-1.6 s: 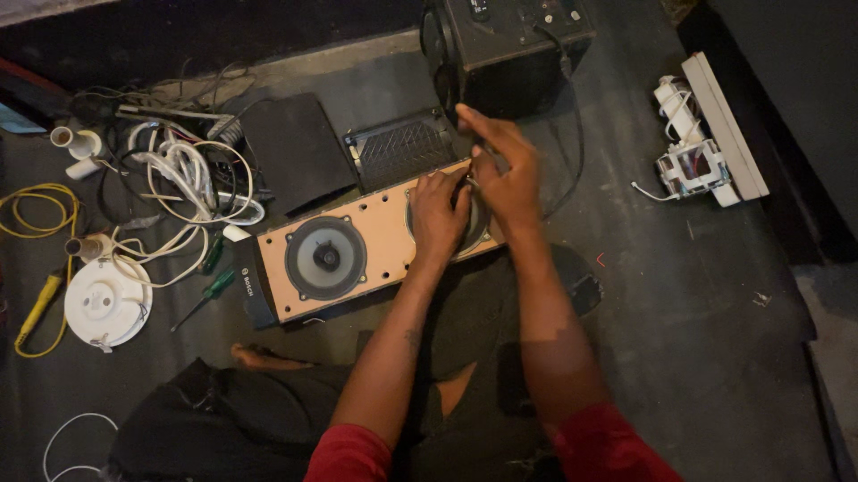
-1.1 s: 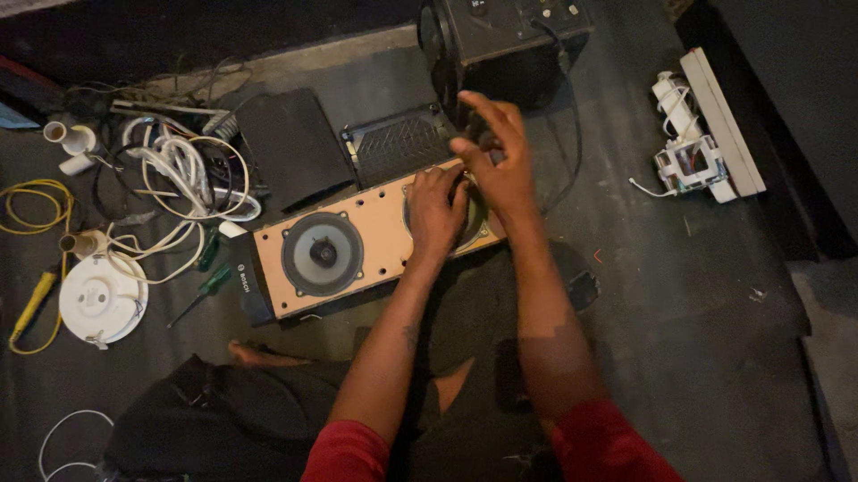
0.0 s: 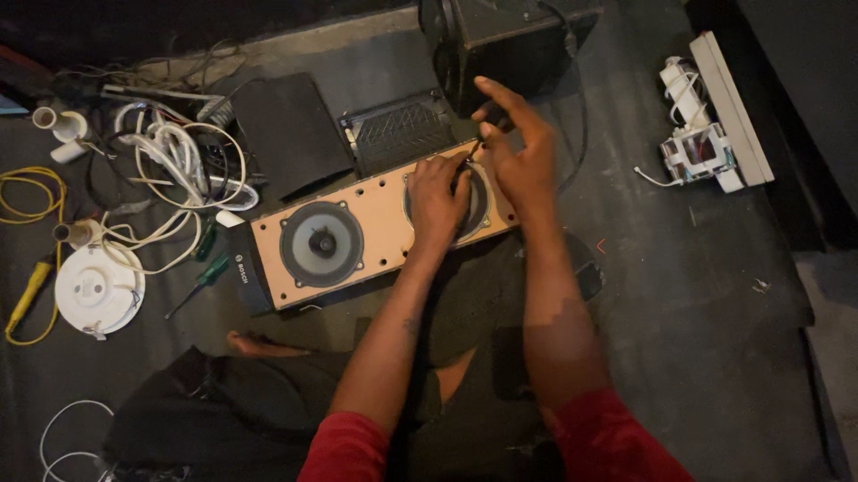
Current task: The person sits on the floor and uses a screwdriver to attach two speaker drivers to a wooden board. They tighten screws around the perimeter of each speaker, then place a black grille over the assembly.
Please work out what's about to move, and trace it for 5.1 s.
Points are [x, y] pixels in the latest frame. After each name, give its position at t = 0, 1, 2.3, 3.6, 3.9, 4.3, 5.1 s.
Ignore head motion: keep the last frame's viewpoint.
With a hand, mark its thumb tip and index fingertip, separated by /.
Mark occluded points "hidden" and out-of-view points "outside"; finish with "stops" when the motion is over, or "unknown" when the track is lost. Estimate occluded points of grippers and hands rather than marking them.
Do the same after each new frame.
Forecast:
green-handled screwdriver: [492, 129] [492, 126] [503, 113] [514, 186] [515, 189] [512, 189] [497, 194]
left hand: [469, 174]/[465, 153] [468, 174]/[466, 152] [444, 156]/[453, 156] [483, 214]/[481, 201] stops
right hand: [482, 130]/[482, 82] [460, 131]/[478, 81] [506, 108]/[531, 62] [505, 188]/[519, 151] [503, 190]/[517, 152] [506, 192]/[518, 150] [493, 197]/[491, 165]

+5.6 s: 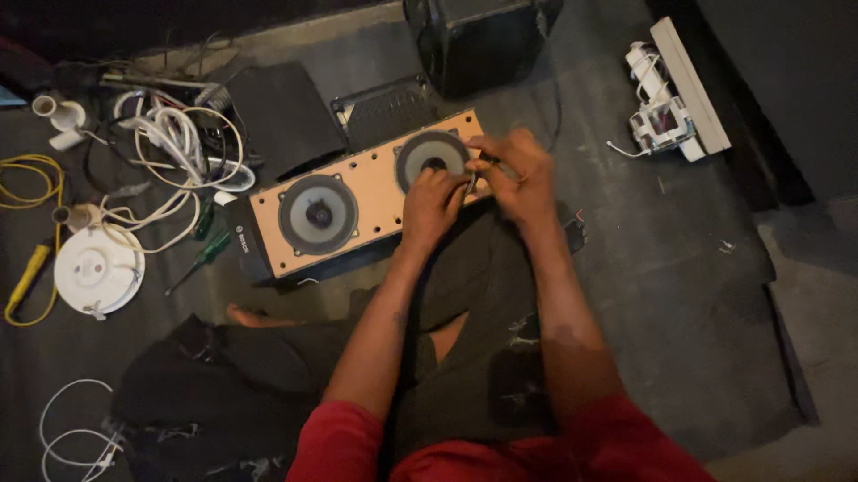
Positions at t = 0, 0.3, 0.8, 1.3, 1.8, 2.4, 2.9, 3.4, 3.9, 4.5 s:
left hand: [465, 191]/[466, 179] [471, 185]/[467, 170] [469, 184]/[469, 175] [474, 181]/[475, 165] [478, 170]/[481, 158] [474, 175]/[469, 160] [481, 174]/[476, 162] [479, 179]/[481, 169] [478, 173]/[473, 156] [480, 175]/[468, 156]
right hand: [473, 163]/[473, 139] [480, 169]/[466, 133] [483, 164]/[471, 129] [486, 162]/[475, 133] [479, 155]/[480, 131] [470, 159]/[477, 128] [470, 166]/[479, 129] [466, 167]/[480, 127] [483, 166]/[469, 134] [493, 154]/[479, 128]

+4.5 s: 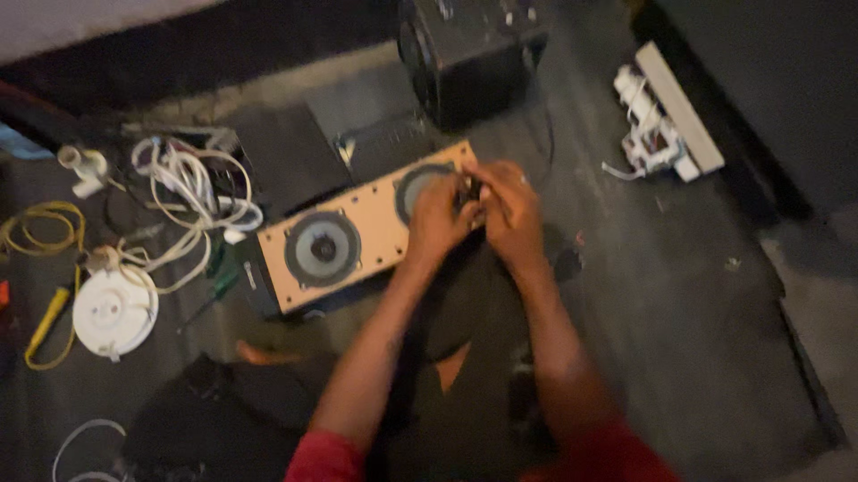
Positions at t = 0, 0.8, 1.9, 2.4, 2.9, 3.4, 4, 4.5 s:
green-handled screwdriver: [473, 189] [475, 190] [476, 187] [482, 181] [489, 181] [487, 178] [481, 175] [459, 168]
left hand: [476, 203]/[463, 186] [473, 208]/[466, 193] [475, 207]/[463, 193] [472, 211]/[466, 197] [469, 218]/[469, 210] [475, 208]/[468, 207] [413, 193]/[420, 192] [374, 188]/[399, 177]
right hand: [484, 185]/[468, 162] [480, 194]/[472, 169] [471, 193]/[473, 157] [467, 188]/[477, 147] [479, 184]/[494, 140] [482, 181]/[496, 140] [496, 173]/[519, 137] [465, 151]/[480, 115]

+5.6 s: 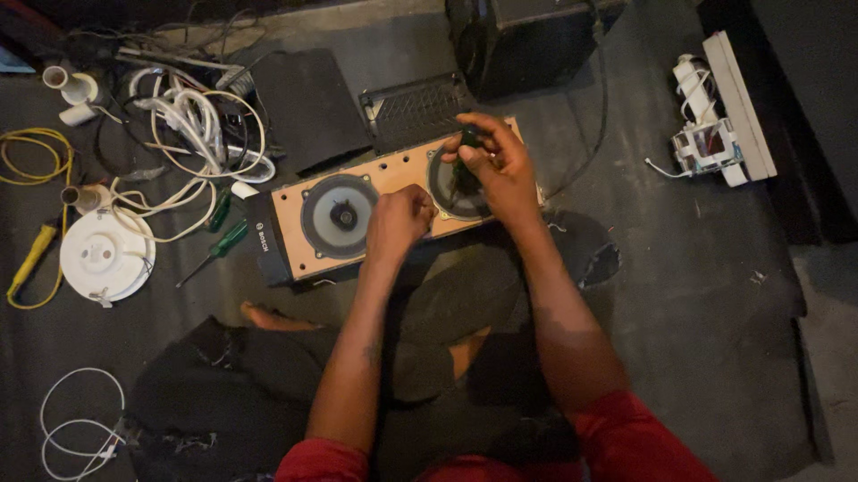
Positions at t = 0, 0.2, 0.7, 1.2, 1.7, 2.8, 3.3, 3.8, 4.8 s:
green-handled screwdriver: [465, 150] [462, 155] [460, 177] [445, 194] [444, 197] [441, 186] [435, 207] [440, 192] [437, 191]
left hand: [431, 209]/[426, 205] [434, 211]/[429, 203] [436, 213]/[437, 200] [440, 199]/[435, 187] [439, 193]/[431, 178] [435, 196]/[434, 184] [442, 196]/[438, 176] [441, 195]/[441, 181] [439, 187]/[432, 172]
right hand: [462, 150]/[462, 120] [459, 158]/[457, 129] [458, 179]/[456, 153] [446, 198]/[437, 170] [455, 193]/[432, 166] [423, 189]/[437, 171] [449, 210]/[423, 191] [450, 190]/[435, 173] [454, 188]/[419, 166]

